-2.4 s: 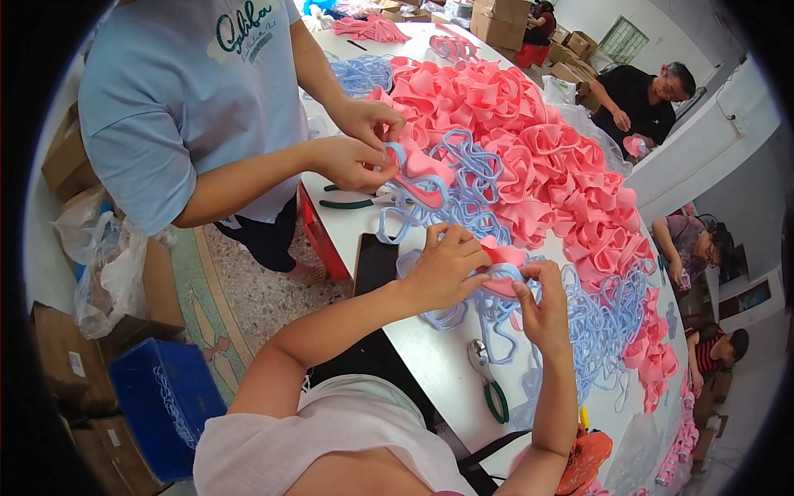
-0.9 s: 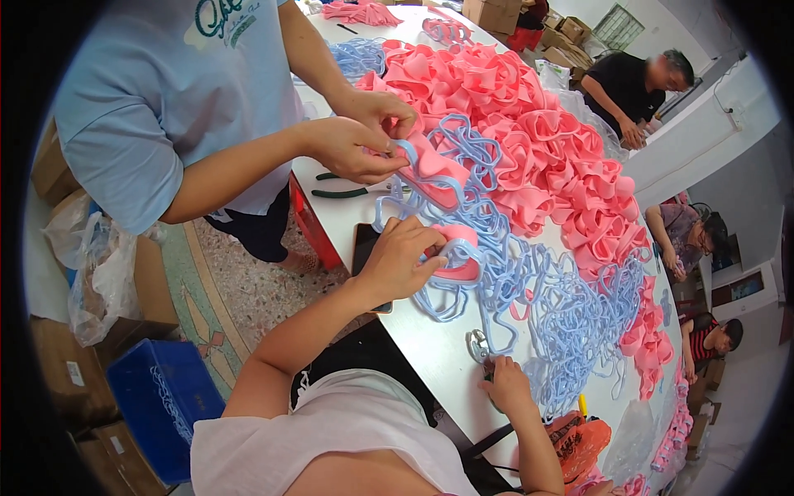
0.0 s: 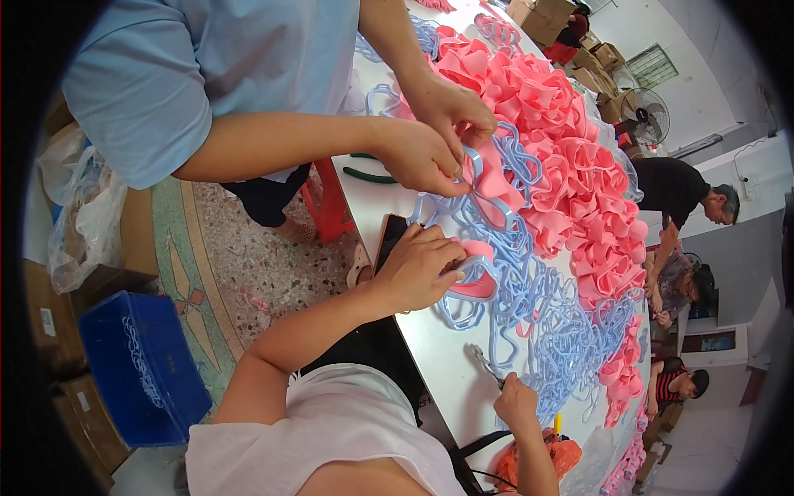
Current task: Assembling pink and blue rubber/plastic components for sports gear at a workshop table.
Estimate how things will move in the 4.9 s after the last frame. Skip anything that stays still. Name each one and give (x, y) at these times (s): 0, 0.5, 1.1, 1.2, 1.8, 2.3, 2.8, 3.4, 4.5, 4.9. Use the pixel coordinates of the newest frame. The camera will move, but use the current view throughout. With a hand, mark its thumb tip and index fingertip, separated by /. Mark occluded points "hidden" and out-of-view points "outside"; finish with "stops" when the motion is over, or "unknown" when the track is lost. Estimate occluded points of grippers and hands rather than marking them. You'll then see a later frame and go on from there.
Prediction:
pink and blue goggle frame: (474, 269) (477, 287) (483, 295) (486, 296) (494, 294) (489, 275) (511, 272) (503, 276) (508, 252) (516, 261)
green-handled slip-joint pliers: (491, 371) (545, 325) (549, 316) (551, 317) (560, 315) (567, 307) (538, 313) (539, 316) (545, 306) (544, 304)
left hand: (457, 278)/(459, 263) (458, 290)/(465, 277) (458, 297)/(469, 284) (462, 298)/(472, 286) (473, 295)/(479, 282) (469, 271)/(465, 257) (485, 268)/(478, 254) (483, 270)/(473, 258) (484, 258)/(477, 246) (494, 268)/(487, 257)
right hand: (502, 395)/(510, 384) (568, 350)/(565, 320) (569, 326)/(569, 302) (571, 319)/(572, 304) (581, 312)/(585, 313) (582, 331)/(582, 313) (550, 338)/(553, 319) (547, 335)/(554, 326) (556, 324)/(560, 308) (553, 320)/(557, 308)

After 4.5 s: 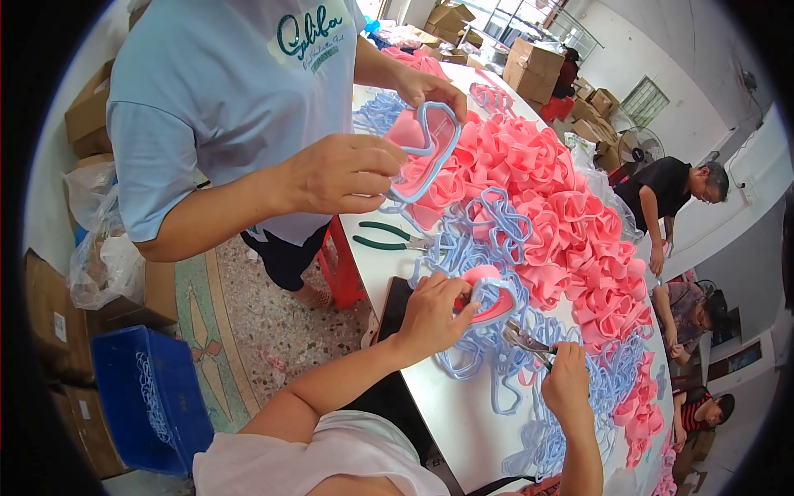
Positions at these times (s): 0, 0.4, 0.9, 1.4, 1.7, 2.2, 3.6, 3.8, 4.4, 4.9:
pink and blue goggle frame: (488, 295) (494, 302) (484, 308) (502, 356) (503, 364) (512, 358) (468, 439) stops
green-handled slip-joint pliers: (536, 347) (536, 346) (550, 345) (553, 365) (550, 373) (548, 371) (553, 365) (545, 355) (535, 318) (519, 287)
pink and blue goggle frame: (422, 151) (422, 151) (422, 151) (422, 151) (422, 151) (422, 151) (422, 151) (472, 256) (443, 274) (469, 323)
left hand: (475, 307)/(468, 297) (485, 315)/(477, 306) (475, 317)/(468, 307) (484, 362)/(484, 350) (485, 369)/(487, 359) (491, 365)/(495, 354) (491, 324)/(474, 318) (477, 291)/(457, 290) (420, 303)/(409, 302) (421, 349)/(413, 348)
right hand: (554, 366)/(556, 351) (551, 363)/(554, 351) (570, 366)/(572, 349) (576, 367)/(582, 354) (575, 367)/(580, 367) (575, 368)/(581, 370) (575, 383)/(576, 368) (567, 371)/(568, 357) (556, 335)/(558, 318) (503, 303)/(492, 299)

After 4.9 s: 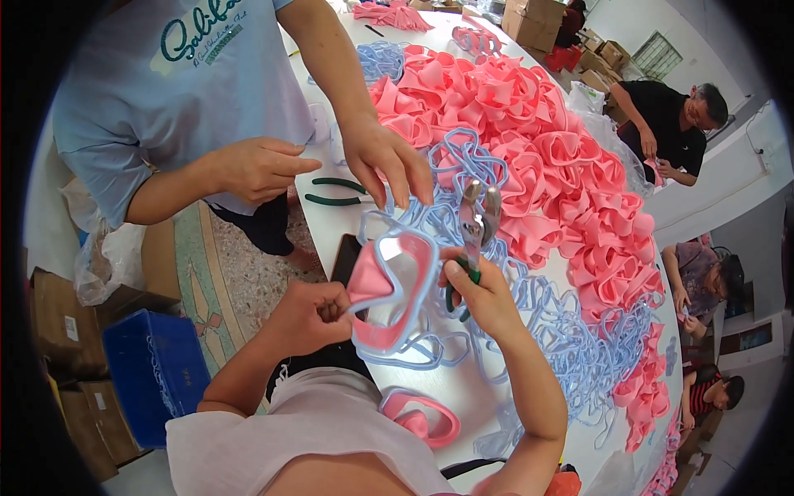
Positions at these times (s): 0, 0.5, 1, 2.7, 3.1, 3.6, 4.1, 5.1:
green-handled slip-joint pliers: (473, 242) (504, 239) (508, 248) (536, 324) stops
pink and blue goggle frame: (392, 289) (427, 257) (446, 268) (473, 261) (493, 257) (476, 269) (484, 271) (489, 278)
left hand: (348, 317)/(339, 316) (406, 278)/(389, 238) (460, 241)/(456, 221) (476, 234)/(484, 223) (463, 242)/(472, 227) (481, 261)/(489, 241) (477, 269)/(487, 249) (464, 257)/(479, 241)
right hand: (449, 262)/(440, 258) (473, 248)/(475, 244) (490, 254)/(496, 262) (509, 249)/(511, 244) (538, 252)/(541, 243) (492, 258)/(495, 246) (502, 258)/(504, 250) (528, 279)/(534, 256)

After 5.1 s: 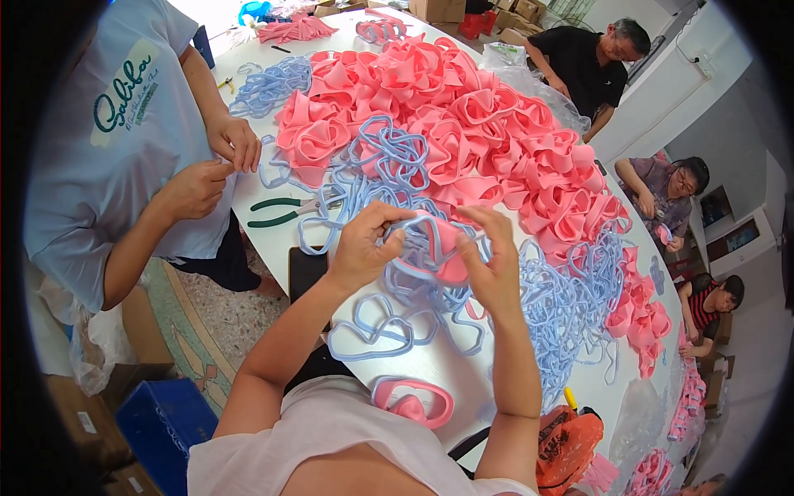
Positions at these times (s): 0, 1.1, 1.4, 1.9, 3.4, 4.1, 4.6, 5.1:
pink and blue goggle frame: (434, 249) (430, 216) (430, 207) (425, 218) (418, 263) (421, 232) (431, 241) (425, 239)
left hand: (401, 235)/(412, 217) (429, 205)/(420, 191) (418, 204)/(410, 203) (405, 199)/(399, 180) (409, 222)/(415, 213) (408, 227)/(405, 214) (420, 258)/(428, 237) (404, 247)/(408, 231)
right hand: (464, 238)/(465, 215) (450, 215)/(456, 212) (439, 219)/(447, 211) (445, 213)/(453, 207) (446, 265)/(439, 216) (429, 249)/(438, 235) (433, 260)/(436, 244) (444, 252)/(447, 226)

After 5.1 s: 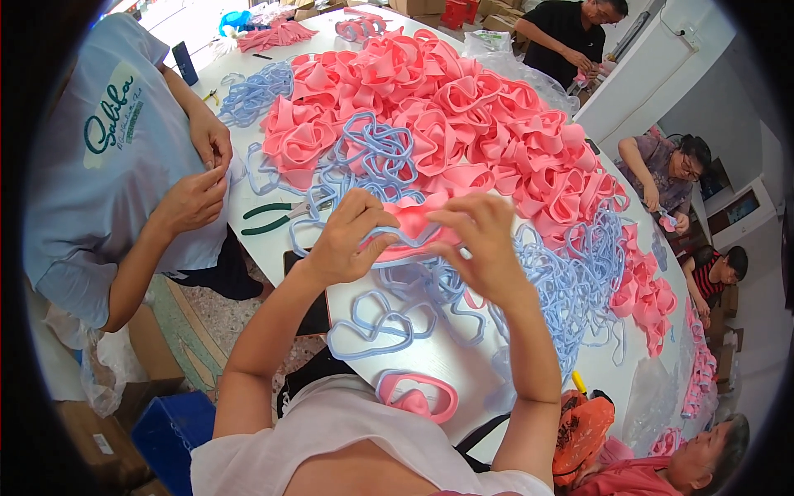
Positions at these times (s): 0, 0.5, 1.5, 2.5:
pink and blue goggle frame: (413, 233) (429, 225) (434, 239) (437, 174)
left hand: (394, 243)/(396, 227) (410, 245)/(417, 228) (429, 251)/(426, 242) (422, 209)/(419, 209)
right hand: (434, 245)/(434, 218) (445, 244)/(446, 232) (438, 247)/(437, 236) (459, 171)/(453, 177)

